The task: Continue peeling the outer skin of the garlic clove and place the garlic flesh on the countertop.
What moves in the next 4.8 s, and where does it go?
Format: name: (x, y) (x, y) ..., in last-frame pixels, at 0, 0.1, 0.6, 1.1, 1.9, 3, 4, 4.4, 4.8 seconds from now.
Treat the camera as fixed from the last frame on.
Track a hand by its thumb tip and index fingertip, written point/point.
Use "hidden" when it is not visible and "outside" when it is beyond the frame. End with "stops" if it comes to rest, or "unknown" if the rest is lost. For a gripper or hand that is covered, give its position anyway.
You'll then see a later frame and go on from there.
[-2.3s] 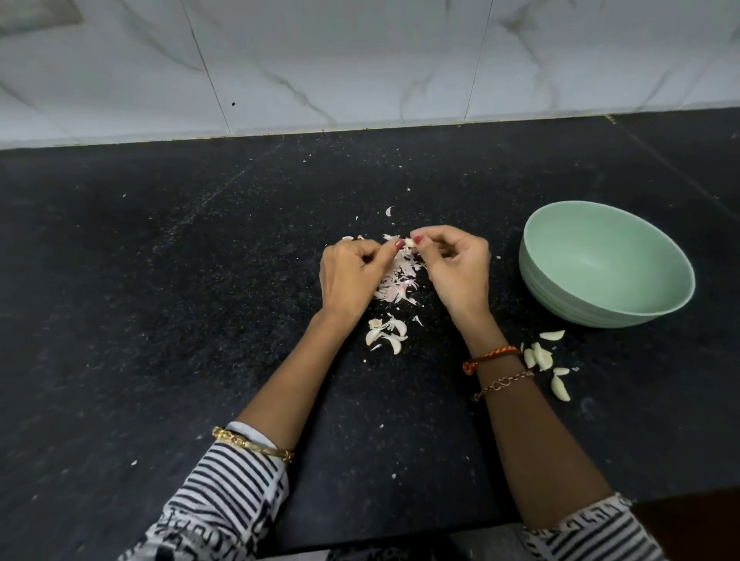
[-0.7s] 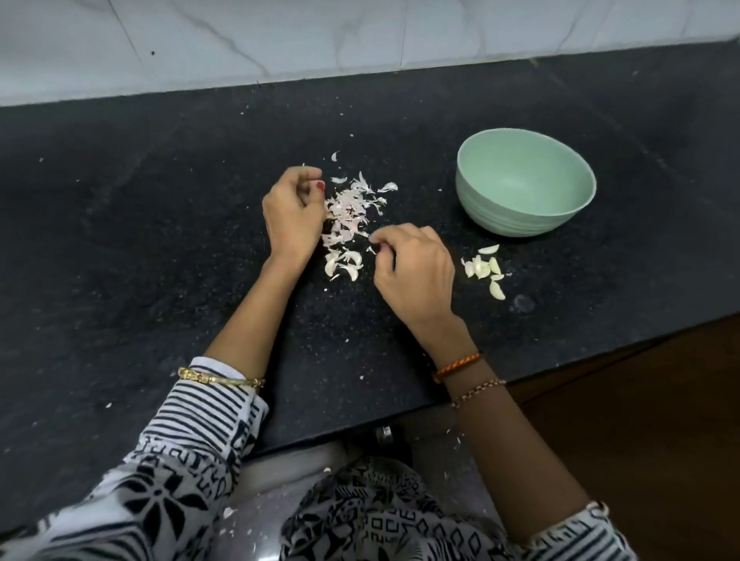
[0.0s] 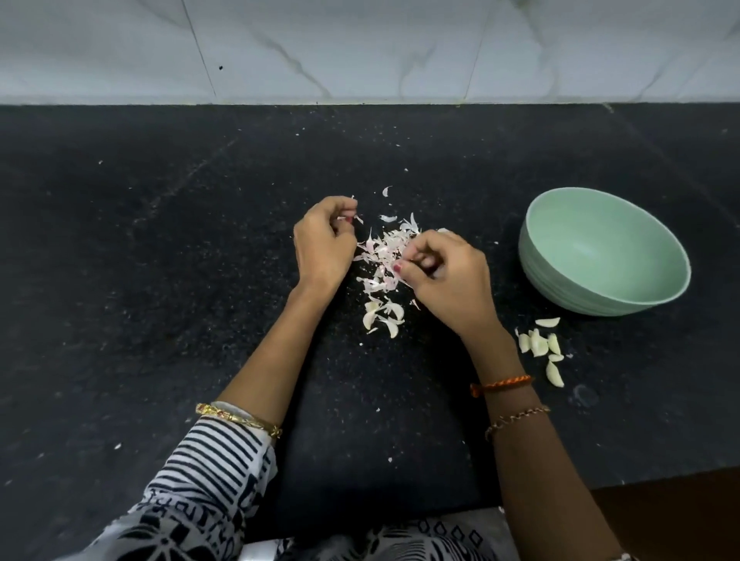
garlic clove with pinkish-white skin: (395, 309) (395, 309) (390, 310) (392, 214) (392, 225) (393, 235) (388, 232) (393, 221) (391, 220)
left hand: (338, 221)/(352, 202) (344, 222)/(358, 204) (351, 212)/(362, 204) (381, 208)/(387, 212) (387, 215)/(397, 228) (387, 229)/(392, 229) (389, 226)/(392, 226) (390, 210)/(380, 210) (392, 215)/(388, 211)
right hand: (393, 263)/(400, 263) (375, 292)/(397, 290) (376, 289)/(393, 301) (395, 202)/(391, 204) (390, 215)/(385, 218) (394, 224)/(394, 214) (393, 222)/(391, 211) (396, 213)/(393, 219) (389, 215)/(386, 220)

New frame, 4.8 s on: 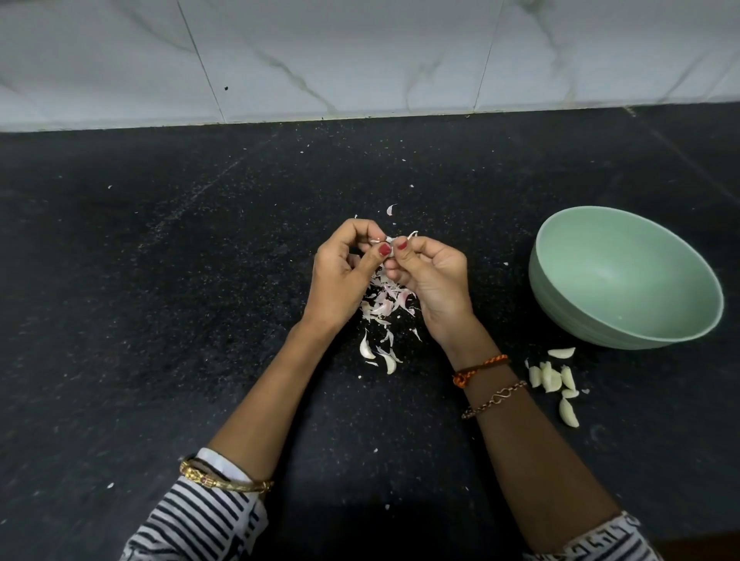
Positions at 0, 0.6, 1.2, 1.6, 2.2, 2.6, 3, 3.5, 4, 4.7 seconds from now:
garlic clove with pinkish-white skin: (391, 246) (387, 255) (395, 246) (390, 252) (386, 260) (389, 261) (394, 258) (391, 251) (371, 346) (376, 289)
left hand: (391, 241)/(388, 237) (381, 249)/(373, 235) (373, 238)/(381, 236) (384, 249)/(389, 245) (381, 257)/(381, 262) (385, 255)/(386, 269) (391, 249)/(395, 261) (384, 237)/(391, 251) (340, 240)/(353, 228) (341, 231)/(351, 226)
right hand: (390, 240)/(386, 244) (385, 245)/(392, 253) (399, 234)/(400, 247) (392, 239)/(393, 245) (385, 248)/(392, 257) (387, 245)/(393, 257) (390, 239)/(391, 257) (394, 240)/(392, 253) (365, 267)/(376, 267) (372, 287)/(369, 291)

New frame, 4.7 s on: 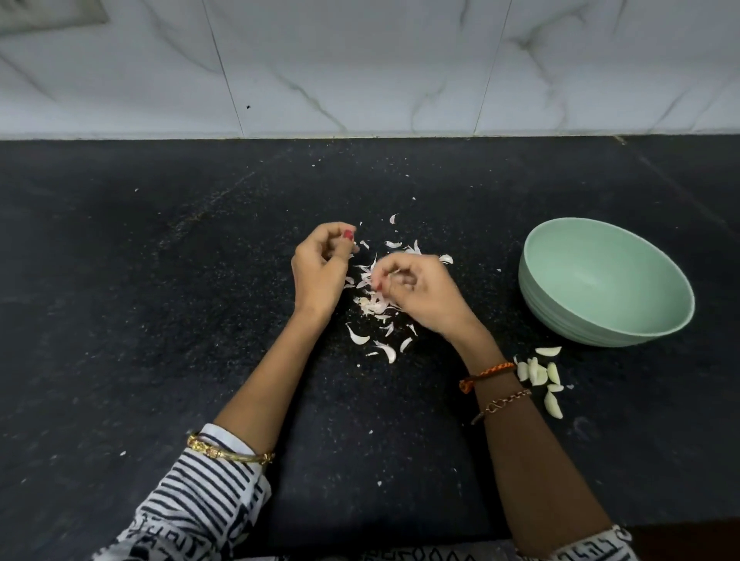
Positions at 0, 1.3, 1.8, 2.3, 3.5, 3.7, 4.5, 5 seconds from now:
garlic clove with pinkish-white skin: (377, 285) (401, 264) (397, 266) (405, 251) (401, 253) (401, 255) (393, 262) (393, 268)
left hand: (347, 233)/(356, 228) (397, 262)/(400, 260) (394, 269)/(392, 270) (402, 253)/(398, 243) (397, 250)/(400, 234) (396, 253)/(396, 234) (395, 264)/(392, 251) (394, 275)/(382, 264)
right hand: (373, 284)/(370, 285) (403, 253)/(406, 248) (396, 255)/(398, 250) (408, 242)/(407, 255) (403, 242)/(406, 258) (402, 244)/(403, 258) (394, 254)/(400, 259) (391, 256)/(400, 264)

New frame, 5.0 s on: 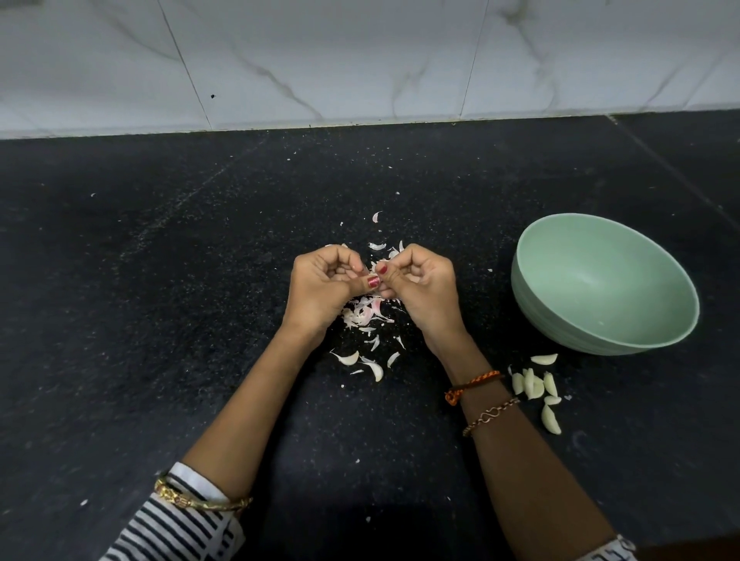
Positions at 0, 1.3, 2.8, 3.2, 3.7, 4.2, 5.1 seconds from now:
garlic clove with pinkish-white skin: (377, 275) (394, 266) (381, 270) (382, 265) stops
left hand: (378, 283)/(364, 273) (392, 267)/(390, 279) (385, 272)/(378, 282) (388, 264)/(381, 282) (373, 255)/(383, 251) (379, 264)/(376, 269) (373, 262)/(378, 252)
right hand: (374, 262)/(383, 272) (390, 253)/(394, 271) (383, 268)/(380, 261) (383, 264)/(382, 262) (389, 258)/(388, 247) (379, 265)/(382, 255) (385, 260)/(382, 251)

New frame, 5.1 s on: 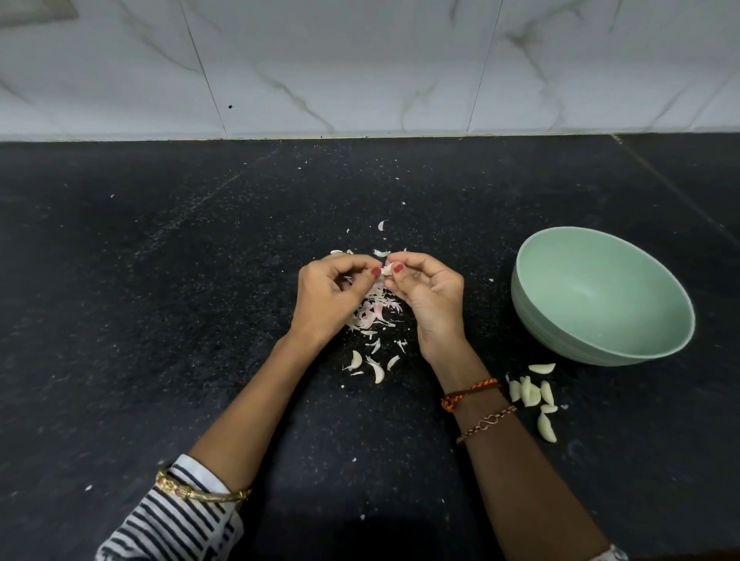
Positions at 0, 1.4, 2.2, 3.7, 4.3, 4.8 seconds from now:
left hand: (376, 267)/(381, 258) (383, 267)/(388, 250) (382, 278)/(364, 283) (387, 270)/(396, 260) (375, 262)/(379, 262) (388, 268)/(384, 276)
right hand: (388, 266)/(386, 257) (393, 263)/(392, 255) (382, 270)/(383, 262) (395, 268)/(391, 258) (389, 263)/(388, 258) (387, 264)/(391, 274)

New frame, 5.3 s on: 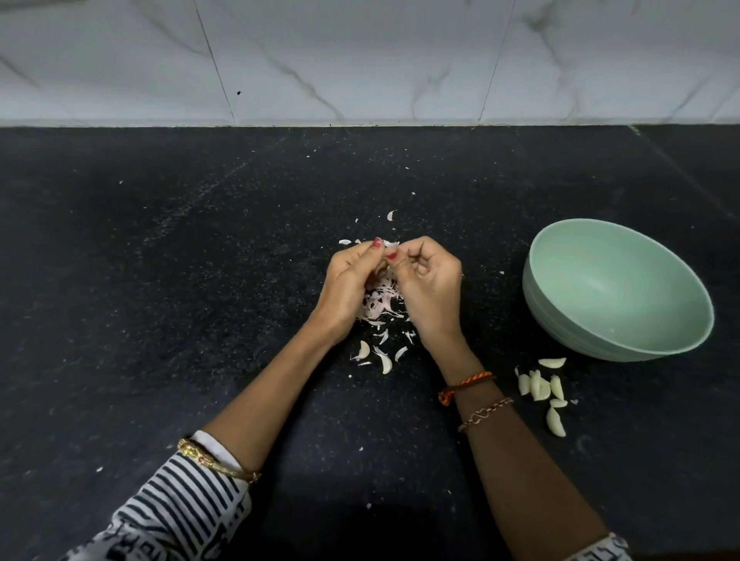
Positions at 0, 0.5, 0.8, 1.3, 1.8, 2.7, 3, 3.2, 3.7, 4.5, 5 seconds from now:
garlic clove with pinkish-white skin: (386, 249) (397, 254) (398, 259) (399, 249) (401, 257) (391, 248) (383, 252) (384, 257) (394, 260) (390, 257) (400, 249)
left hand: (387, 241)/(397, 274) (390, 239)/(383, 277) (387, 240)/(380, 278) (396, 240)/(395, 277) (393, 246)/(384, 281) (386, 244)/(375, 269) (370, 235)/(369, 276) (373, 235)/(365, 281) (387, 243)/(367, 283) (384, 235)/(371, 277) (392, 253)/(398, 245)
right hand: (389, 246)/(389, 259) (403, 236)/(403, 277) (402, 238)/(403, 272) (408, 242)/(405, 276) (402, 251)/(410, 283) (407, 238)/(397, 250) (404, 256)/(397, 241) (398, 258)/(392, 251) (403, 263)/(404, 278) (395, 258)/(387, 234) (402, 257)/(397, 248)

